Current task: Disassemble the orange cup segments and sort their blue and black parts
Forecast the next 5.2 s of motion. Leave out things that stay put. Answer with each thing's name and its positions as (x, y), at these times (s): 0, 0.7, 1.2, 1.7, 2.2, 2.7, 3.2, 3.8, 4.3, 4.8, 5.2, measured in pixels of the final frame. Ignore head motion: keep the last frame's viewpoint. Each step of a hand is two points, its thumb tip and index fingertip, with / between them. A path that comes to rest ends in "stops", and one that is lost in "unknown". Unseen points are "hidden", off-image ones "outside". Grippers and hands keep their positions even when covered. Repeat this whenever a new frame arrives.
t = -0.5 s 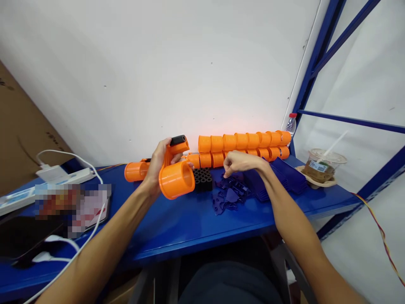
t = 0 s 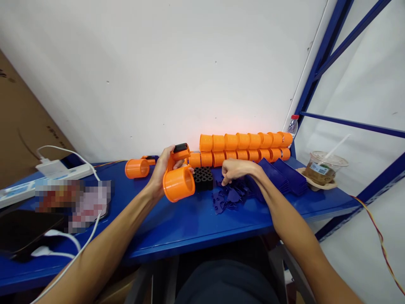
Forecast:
orange cup-shaped tape dispenser body: (179, 182) (187, 192) (175, 175) (165, 161) (165, 162) (166, 163) (171, 153) (188, 142) (192, 144) stops
black roller tube: (181, 148) (194, 155) (204, 149) (190, 175) (191, 176) (191, 176) hidden hidden hidden hidden hidden
small metal blade: hidden (193, 152) (165, 141) (137, 131) (138, 131) (140, 131) (156, 128) hidden hidden hidden hidden
left hand: (176, 145)/(176, 159) (191, 150)/(187, 168) unknown
right hand: (225, 185)/(231, 182) (197, 159)/(199, 158) (207, 147)/(210, 147) (189, 183)/(190, 182) (191, 184)/(192, 183) (192, 179)/(191, 180) (179, 160)/(163, 144) (189, 148)/(189, 141) (189, 143)/(189, 133) (223, 166)/(221, 172) (217, 173)/(215, 179)

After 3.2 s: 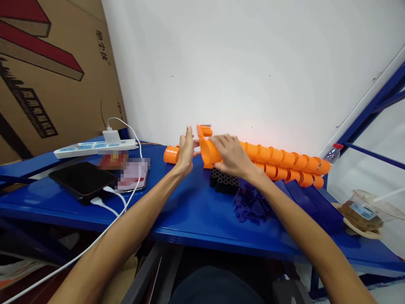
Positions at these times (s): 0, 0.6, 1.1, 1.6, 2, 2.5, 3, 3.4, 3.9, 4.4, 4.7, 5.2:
orange cup-shaped tape dispenser body: (208, 150) (223, 144) (226, 147) stops
left hand: (191, 124)/(195, 137) (185, 123)/(192, 131) (190, 132)/(189, 132) (196, 152)/(194, 156) (191, 150)/(181, 144) (191, 149)/(182, 144) (190, 152)/(178, 146) (181, 154)/(176, 148) stops
right hand: (215, 159)/(206, 141) (223, 151)/(225, 144) (224, 145)/(225, 136) (250, 176)/(246, 182) (242, 181)/(240, 186) (240, 183)/(238, 189) (239, 183)/(237, 190) (240, 183)/(236, 190) (245, 183)/(241, 190) (244, 187)/(241, 193) stops

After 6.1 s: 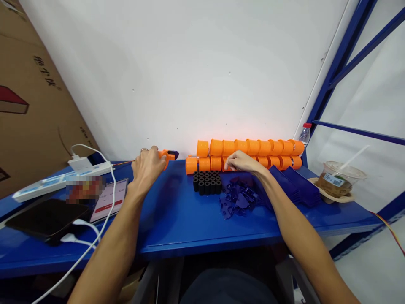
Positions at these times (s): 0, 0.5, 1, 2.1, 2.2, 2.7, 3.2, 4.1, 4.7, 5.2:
orange cup-shaped tape dispenser body: (156, 160) (207, 161) (202, 200) (192, 186) (194, 185) (202, 197) (196, 183) (171, 155) (172, 157) (173, 157)
blue plastic clip: (175, 155) (237, 145) (213, 165) (241, 178) (241, 179) hidden hidden hidden hidden hidden
black roller tube: hidden (233, 136) hidden (198, 149) (200, 148) (205, 159) (215, 148) (197, 178) stops
small metal blade: hidden (236, 133) (207, 158) hidden hidden (205, 154) (191, 146) (146, 136) stops
left hand: (163, 155)/(158, 152) (212, 168)/(205, 153) (210, 156)/(208, 169) (195, 144)/(202, 151) (197, 144)/(204, 151) (200, 152)/(205, 164) (185, 140)/(194, 152) (138, 136)/(153, 137) (142, 135)/(155, 138) (143, 135)/(155, 138)
right hand: (230, 164)/(225, 170) (225, 146)/(234, 128) (206, 164)/(206, 147) (238, 177)/(245, 177) (239, 179)/(245, 179) (223, 152)/(220, 153) (221, 149)/(225, 151) (195, 186)/(195, 185) stops

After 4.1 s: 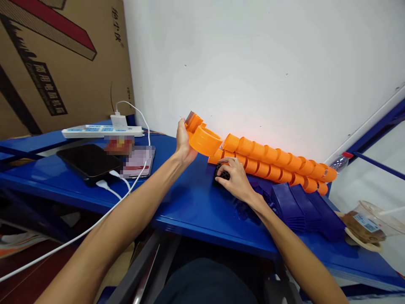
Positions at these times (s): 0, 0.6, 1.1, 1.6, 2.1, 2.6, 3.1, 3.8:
orange cup-shaped tape dispenser body: (205, 141) (206, 143) (207, 145) (215, 184) (218, 175) (198, 146) stops
small metal blade: (190, 117) (192, 118) (194, 117) (237, 149) (246, 152) (252, 160) (214, 199) (231, 172)
left hand: (184, 113)/(195, 119) (187, 114)/(198, 121) (189, 114)/(198, 121) (240, 142)/(233, 157) (247, 158)/(239, 155) (203, 119)/(203, 124) (204, 119)/(199, 127) (205, 118)/(199, 126)
right hand: (216, 178)/(218, 178) (217, 178)/(218, 178) (216, 180)/(218, 178) (243, 154)/(243, 156) (247, 157)/(249, 161) (255, 165)/(257, 170) (214, 208)/(217, 207) (234, 175)/(232, 174)

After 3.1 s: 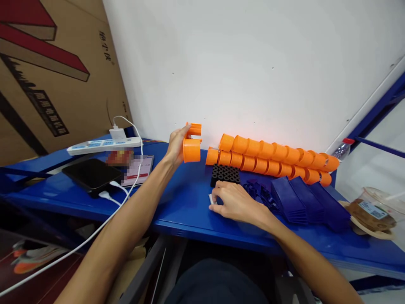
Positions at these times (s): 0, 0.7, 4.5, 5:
small metal blade: (211, 199) (227, 171) hidden hidden
left hand: (193, 122)/(190, 130) (193, 121)/(190, 130) (212, 134)/(216, 136) unknown
right hand: (211, 208)/(215, 206) (230, 173)/(227, 172) unknown

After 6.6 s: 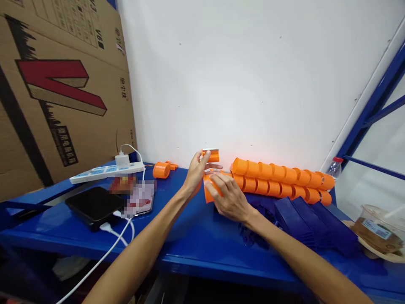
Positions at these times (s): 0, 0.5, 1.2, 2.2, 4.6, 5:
orange cup-shaped tape dispenser body: (213, 186) (218, 203) (216, 210) (205, 183) (171, 171) (171, 170)
small metal blade: (210, 149) (231, 166) (238, 177) (245, 178) hidden hidden
left hand: (212, 148)/(211, 154) (237, 171)/(230, 172) (244, 185)/(237, 182) (210, 152)/(206, 160) (238, 203)/(241, 185) (237, 203)/(239, 185)
right hand: (215, 193)/(200, 184) (241, 171)/(241, 171) (241, 182)/(247, 185) (245, 171)/(246, 179) (175, 180)/(180, 175) (170, 179)/(171, 169)

